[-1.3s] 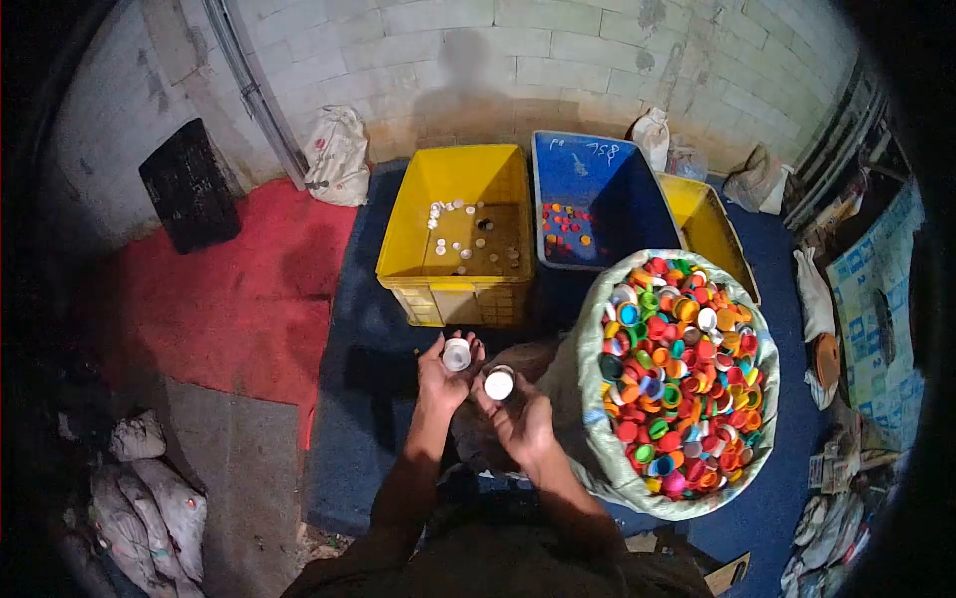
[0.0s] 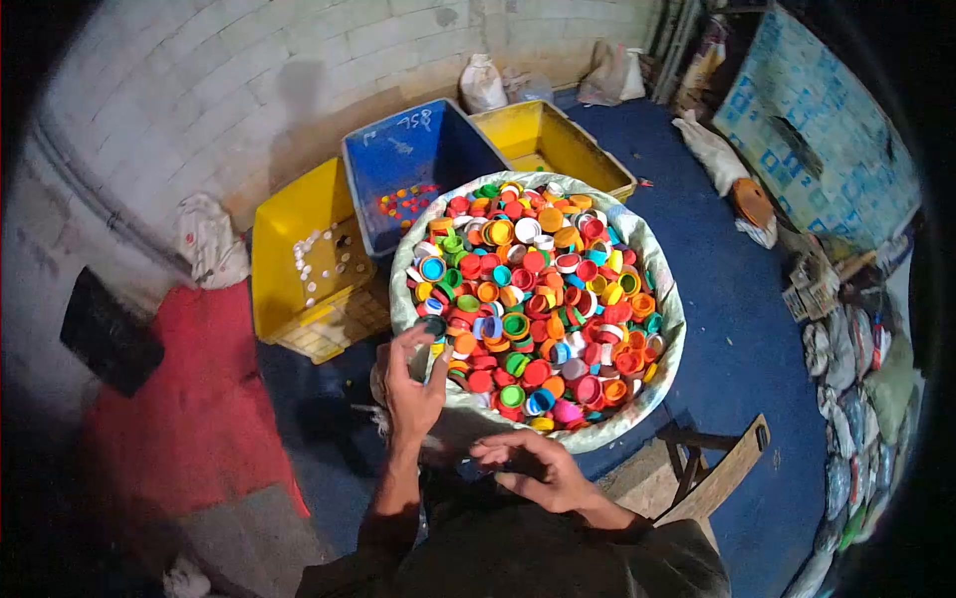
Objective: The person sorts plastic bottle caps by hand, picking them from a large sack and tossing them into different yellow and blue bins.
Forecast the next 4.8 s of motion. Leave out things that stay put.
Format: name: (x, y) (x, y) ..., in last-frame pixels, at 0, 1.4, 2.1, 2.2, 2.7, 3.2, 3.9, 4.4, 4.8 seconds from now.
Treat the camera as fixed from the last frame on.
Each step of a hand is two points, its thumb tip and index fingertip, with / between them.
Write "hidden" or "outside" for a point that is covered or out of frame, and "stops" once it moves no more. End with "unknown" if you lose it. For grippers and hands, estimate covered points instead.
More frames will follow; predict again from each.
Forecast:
dark green bottle cap: (432, 324) hidden (430, 364) (434, 363) (433, 354) hidden hidden (431, 386) (438, 409)
light green bottle cap: hidden hidden (470, 306) (470, 306) (470, 306) (470, 306) (467, 301) (423, 362) (426, 389)
green bottle caps: hidden hidden hidden hidden hidden hidden (645, 368) (570, 368) (514, 365)
left hand: (447, 353)/(422, 330) (438, 345)/(430, 307) (408, 343)/(421, 339) (412, 338)/(422, 338) (417, 324)/(426, 322) (455, 306)/(443, 299) (483, 306)/(451, 281) (400, 351)/(434, 341) (411, 383)/(433, 368)
right hand: (503, 479)/(487, 442) (607, 461)/(600, 435) (517, 329)/(519, 307) (516, 330)/(519, 306) (516, 329)/(510, 310) (528, 321)/(518, 303) (642, 340)/(634, 341) (527, 406)/(530, 365) (518, 401)/(514, 370)

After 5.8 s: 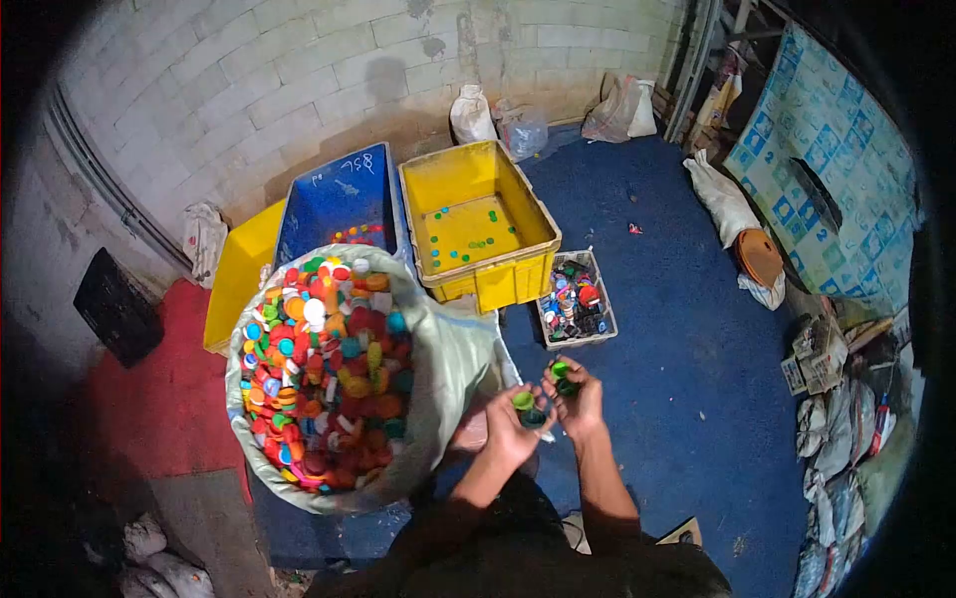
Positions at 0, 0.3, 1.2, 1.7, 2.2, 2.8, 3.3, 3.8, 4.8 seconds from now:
dark green bottle cap: (532, 417) (525, 357) hidden hidden hidden hidden hidden hidden hidden
light green bottle cap: (523, 401) (519, 348) hidden hidden hidden hidden hidden hidden hidden
yellow plastic caps: hidden hidden hidden hidden hidden (415, 360) (426, 377) (412, 371) (383, 360)
yellow and orange bottle caps: hidden hidden hidden hidden hidden hidden (336, 387) (282, 397) (293, 409)
left hand: (515, 387)/(530, 389) (503, 333)/(516, 336) (534, 390)/(526, 375) (379, 465)/(366, 448) (312, 431)/(300, 412) (342, 397)/(328, 372) (339, 397)/(326, 375) (264, 396)/(275, 384) (322, 405)/(312, 389)
right hand: (569, 373)/(560, 359) (568, 359)/(559, 354) (523, 330)/(523, 312) (402, 353)/(408, 327) (369, 352)/(385, 330) (432, 337)/(434, 325) (401, 371)/(402, 358) (353, 399)/(337, 370) (366, 371)/(374, 324)

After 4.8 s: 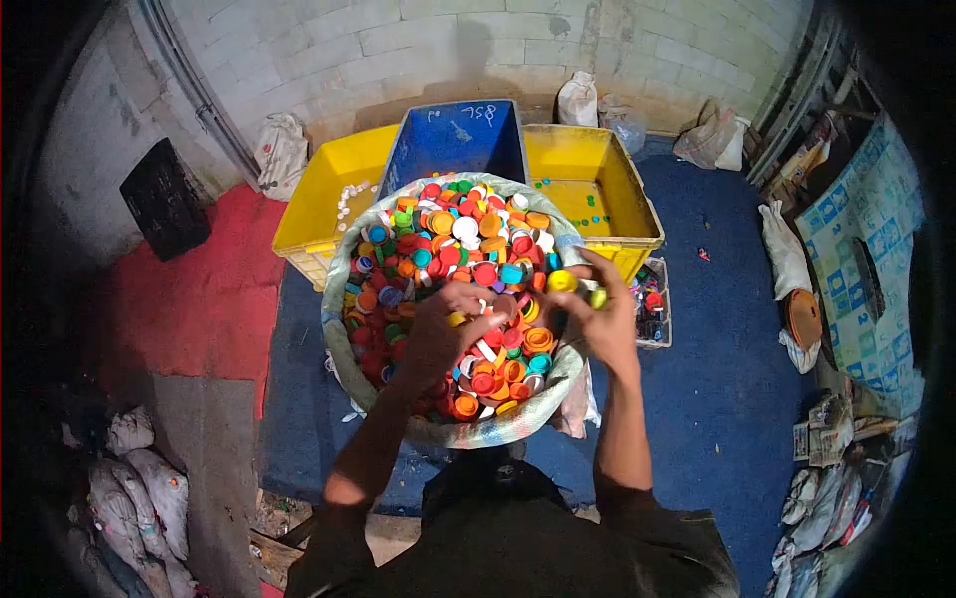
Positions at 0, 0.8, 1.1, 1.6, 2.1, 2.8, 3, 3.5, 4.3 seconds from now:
yellow plastic caps: (578, 289) (615, 339) (616, 334) (593, 331) (298, 350) (348, 176) hidden hidden hidden
yellow and orange bottle caps: (456, 318) (531, 307) (531, 296) (426, 268) (275, 294) (340, 161) hidden hidden hidden
left hand: (494, 321)/(488, 301) (534, 321)/(535, 302) (535, 312)/(542, 275) (407, 248)/(432, 243) (259, 284)/(274, 274) (292, 151)/(332, 170) (301, 185)/(331, 200) (362, 235)/(361, 209) (441, 223)/(448, 194)
right hand: (556, 295)/(578, 252) (596, 344)/(616, 311) (602, 334)/(613, 310) (615, 307)/(593, 290) (308, 327)/(296, 310) (354, 192)/(355, 191) (304, 254)/(322, 240) (288, 371)/(296, 335) (450, 362)/(447, 341)

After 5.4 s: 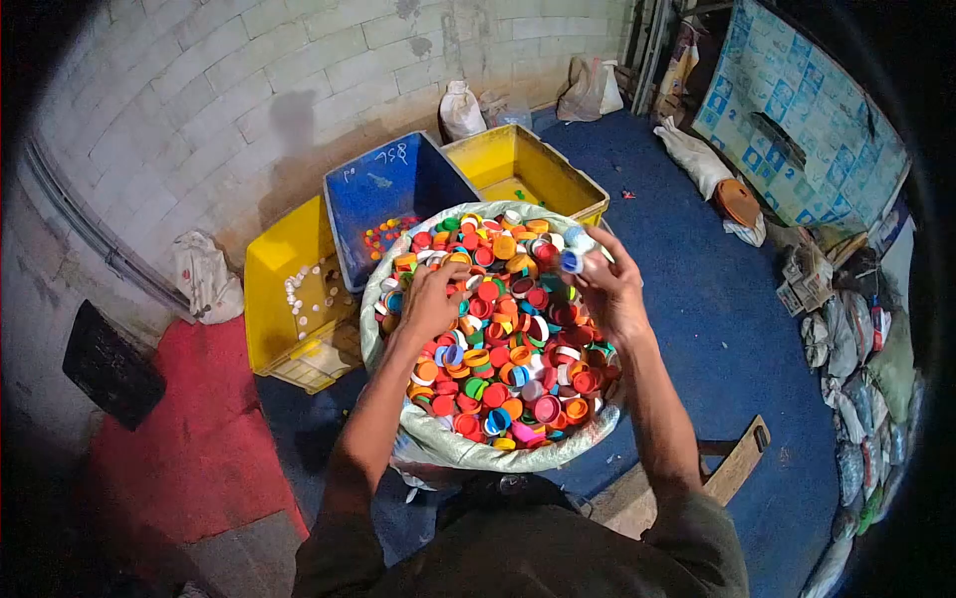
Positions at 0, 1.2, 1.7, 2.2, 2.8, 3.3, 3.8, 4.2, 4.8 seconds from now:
white bottle caps: hidden (402, 356) (392, 383) (304, 426) hidden hidden hidden hidden hidden
white bottle caps: (577, 257) hidden (557, 320) (336, 433) hidden hidden hidden hidden hidden
left hand: (464, 294)/(463, 266) (392, 339)/(406, 316) (369, 364)/(395, 343) (289, 414)/(298, 412) (242, 351)/(269, 351) (379, 391)/(365, 369) (430, 374)/(406, 349) (409, 382)/(409, 369) (443, 375)/(431, 355)
right hand: (583, 261)/(586, 232) (560, 329)/(543, 287) (567, 332)/(559, 291) (346, 422)/(330, 425) (307, 357)/(305, 345) (384, 481)/(381, 445) (469, 512)/(456, 476) (533, 444)/(527, 411) (517, 426)/(509, 384)

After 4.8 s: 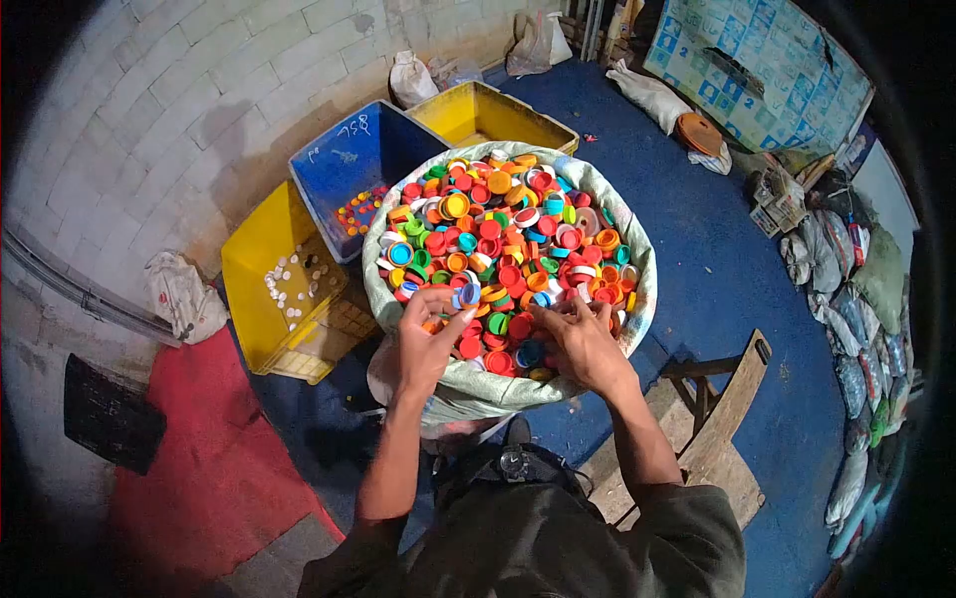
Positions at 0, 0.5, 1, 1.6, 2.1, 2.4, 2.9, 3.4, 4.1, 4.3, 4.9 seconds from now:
orange bottle caps: (432, 324) hidden hidden (443, 304) (447, 322) (448, 328) (453, 331) (406, 348) (310, 325) (282, 233) hidden
dark orange bottle caps: hidden hidden hidden hidden (615, 296) (614, 279) (573, 289) (521, 301) (336, 342) (319, 238) hidden
left hand: (470, 310)/(454, 291) (475, 305)/(471, 279) (479, 301)/(484, 275) (432, 301)/(446, 276) (429, 315)/(456, 294) (430, 316)/(461, 297) (433, 320)/(462, 297) (383, 338)/(411, 313) (292, 305)/(304, 305) (242, 219)/(274, 204) (374, 276)/(355, 245)
right hand: (552, 351)/(536, 308) (551, 345)/(539, 314) (574, 348)/(565, 304) (556, 351)/(540, 305) (627, 307)/(623, 279) (621, 280)/(621, 283) (539, 290)/(555, 252) (519, 316)/(522, 274) (347, 336)/(333, 327) (327, 253)/(322, 241) (368, 417)/(369, 378)

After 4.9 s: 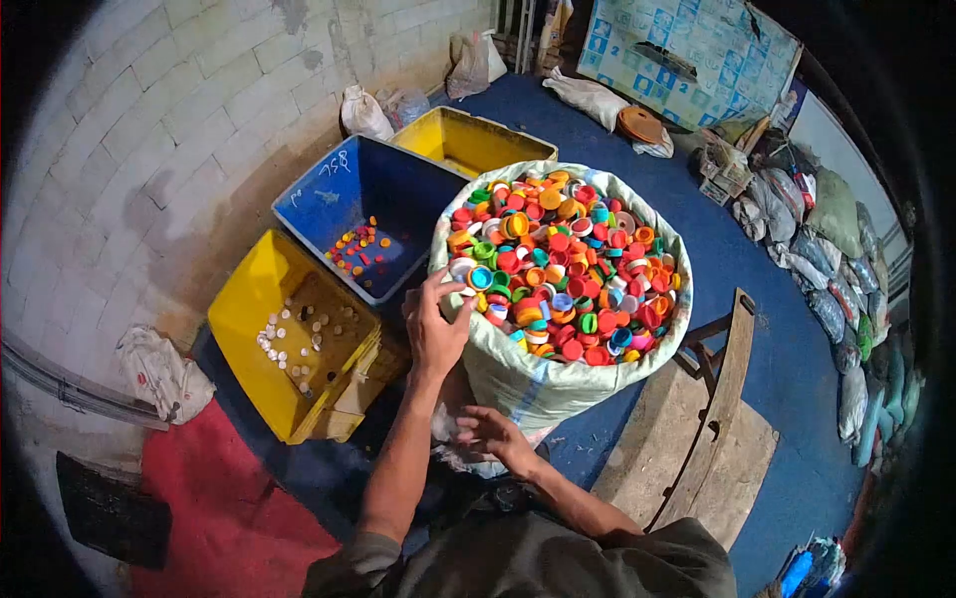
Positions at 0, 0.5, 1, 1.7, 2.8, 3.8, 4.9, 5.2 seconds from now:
blue bottle caps: (481, 277) (481, 277) (479, 273) (488, 349) hidden hidden (568, 274) (595, 339)
teal bottle caps: hidden hidden hidden (576, 232) (709, 312) hidden (712, 273) (704, 338)
left hand: (473, 302)/(449, 273) (497, 288)/(476, 248) (492, 283)/(481, 264) (475, 331)/(483, 322) (618, 257)/(625, 238) (600, 270)/(583, 256) (586, 271)/(575, 266) (598, 316)/(597, 313)
right hand: (480, 449)/(466, 411) (620, 426)/(593, 388) (637, 410)/(611, 375) (555, 260)/(564, 232) (722, 299)/(708, 292) (668, 253)/(670, 229) (725, 269)/(709, 258) (714, 319)/(692, 310)

